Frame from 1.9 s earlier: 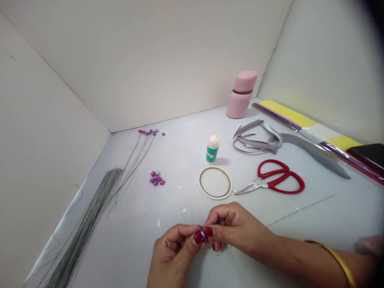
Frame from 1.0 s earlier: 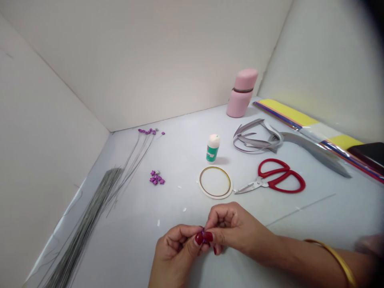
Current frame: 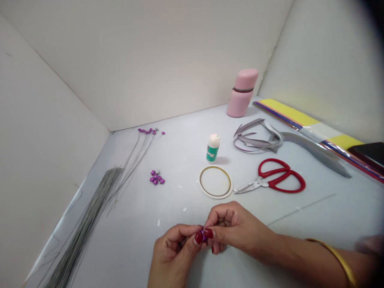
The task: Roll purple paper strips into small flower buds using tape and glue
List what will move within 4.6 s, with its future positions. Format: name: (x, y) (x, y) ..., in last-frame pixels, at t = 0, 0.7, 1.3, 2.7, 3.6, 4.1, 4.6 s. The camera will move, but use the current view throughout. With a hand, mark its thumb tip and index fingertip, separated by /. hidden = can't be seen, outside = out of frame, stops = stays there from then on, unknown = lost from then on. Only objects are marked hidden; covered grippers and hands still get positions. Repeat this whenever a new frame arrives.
purple paper flower bud: (204, 235) (204, 236) (203, 235) (202, 232) (201, 231) (192, 228) (191, 231)
thin floral wire stem: (277, 220) (277, 220) (277, 220) (277, 220) (277, 220) (277, 220) (295, 233)
left hand: (203, 234)/(203, 233) (204, 235)/(204, 234) (203, 233)/(204, 233) (203, 235)/(204, 233) (202, 230)/(196, 227) (198, 233)/(187, 220) (195, 231)/(187, 224)
right hand: (207, 236)/(210, 236) (207, 237)/(209, 236) (206, 236)/(207, 236) (210, 237)/(206, 242) (205, 225)/(208, 231) (244, 217)/(243, 218) (258, 249)/(254, 260)

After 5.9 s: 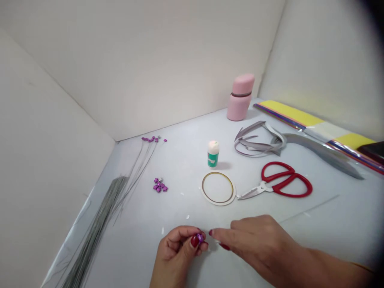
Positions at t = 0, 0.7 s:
purple paper flower bud: (201, 238) (213, 246)
thin floral wire stem: (280, 222) (289, 225)
left hand: (202, 236)/(199, 234) (216, 243)/(214, 244)
right hand: (231, 239)/(218, 242) (235, 247)/(223, 254)

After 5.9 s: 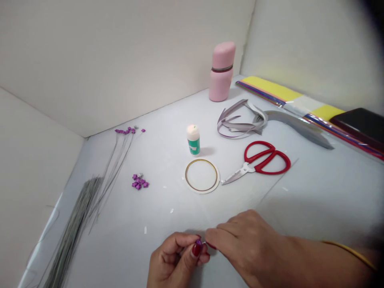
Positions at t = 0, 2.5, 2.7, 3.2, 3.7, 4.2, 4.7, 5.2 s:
purple paper flower bud: hidden (197, 243) (198, 247) (193, 274) outside outside outside (180, 260)
thin floral wire stem: (253, 208) (261, 206) (269, 214) (321, 271) hidden hidden hidden (290, 238)
right hand: (234, 248)/(219, 255) (227, 241)/(220, 252) (223, 248)/(222, 259) (237, 265)/(228, 277) outside (242, 286)/outside (250, 287)/outside (215, 239)/(212, 238)

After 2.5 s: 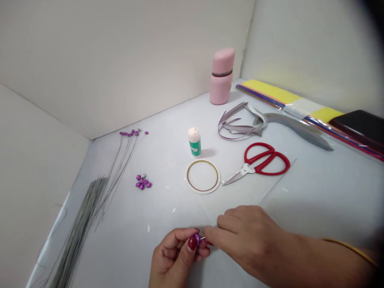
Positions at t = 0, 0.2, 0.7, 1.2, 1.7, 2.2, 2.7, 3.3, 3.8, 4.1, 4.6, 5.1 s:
purple paper flower bud: (198, 239) (198, 243) (194, 266) outside (212, 287) (210, 286) (182, 252) (173, 237) (159, 228) (160, 231) (160, 225) (159, 227)
thin floral wire stem: (259, 204) (266, 211) (310, 260) hidden hidden hidden (285, 233) (245, 252) stops
green and white glue bottle: (194, 142) (194, 142) (194, 142) (194, 142) (194, 142) (194, 142) (194, 142) (193, 151) (200, 213) (199, 216) (195, 212) (196, 216)
left hand: (200, 236)/(200, 234) (199, 243)/(200, 238) (195, 266)/(194, 255) outside outside/(200, 263) outside/(198, 269) (180, 258)/(177, 239) (176, 239)/(173, 228) (157, 229)/(158, 224) (162, 232)/(163, 227) (160, 227)/(160, 222) (157, 229)/(160, 223)
right hand: (227, 239)/(220, 248) (223, 245)/(222, 255) (236, 259)/(227, 271) outside (239, 277)/(227, 287) (246, 279)/outside (216, 236)/(213, 235) (193, 161)/(188, 153) (202, 230)/(194, 233) (199, 231)/(188, 231) (196, 229)/(183, 222) (198, 232)/(186, 226)

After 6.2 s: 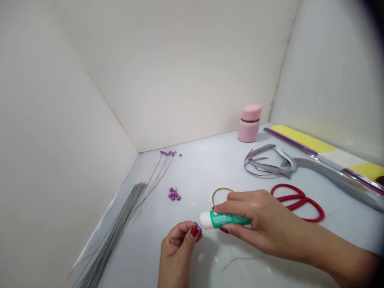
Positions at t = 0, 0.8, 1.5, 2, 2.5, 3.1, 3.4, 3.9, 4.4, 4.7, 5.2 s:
purple paper flower bud: (199, 230) (200, 229) (196, 227) (194, 224) (202, 228) (202, 234) (214, 241) (222, 247) (223, 247) (223, 247) (225, 250)
thin floral wire stem: (264, 258) (264, 258) (264, 258) (264, 258) (264, 258) (334, 283) (330, 269) (323, 261) (322, 261) (321, 260) (313, 258)
green and white glue bottle: (225, 218) (227, 227) (225, 228) (239, 161) (239, 171) stops
left hand: (197, 226)/(197, 228) (201, 231)/(200, 232) (197, 227)/(198, 227) (197, 223)/(192, 222) (200, 226)/(199, 226) (201, 230)/(200, 229) (215, 238)/(212, 238) (222, 243)/(219, 244) (221, 242)/(220, 243) (222, 244)/(220, 244) (223, 246)/(221, 248)
right hand: (227, 225)/(218, 221) (229, 235)/(224, 231) (229, 234)/(222, 232) (239, 170)/(230, 163) (235, 180)/(235, 170) (233, 251)/(235, 262) (240, 243)/(230, 252) (244, 249)/(237, 260) (244, 249)/(239, 261) (244, 249)/(239, 261) (246, 255)/(241, 265)

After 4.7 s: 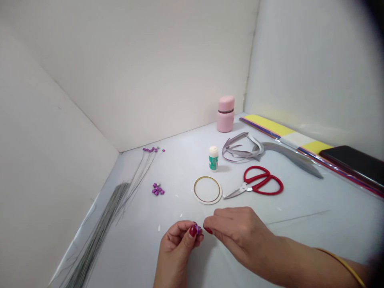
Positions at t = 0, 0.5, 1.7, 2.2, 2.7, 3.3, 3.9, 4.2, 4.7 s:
right hand: (216, 228)/(212, 239) (218, 232)/(214, 241) (219, 234)/(214, 243) (219, 234)/(214, 243) (219, 233)/(215, 243) (221, 236)/(216, 245) (221, 234)/(217, 245) (220, 235)/(216, 244) (221, 236)/(218, 247)

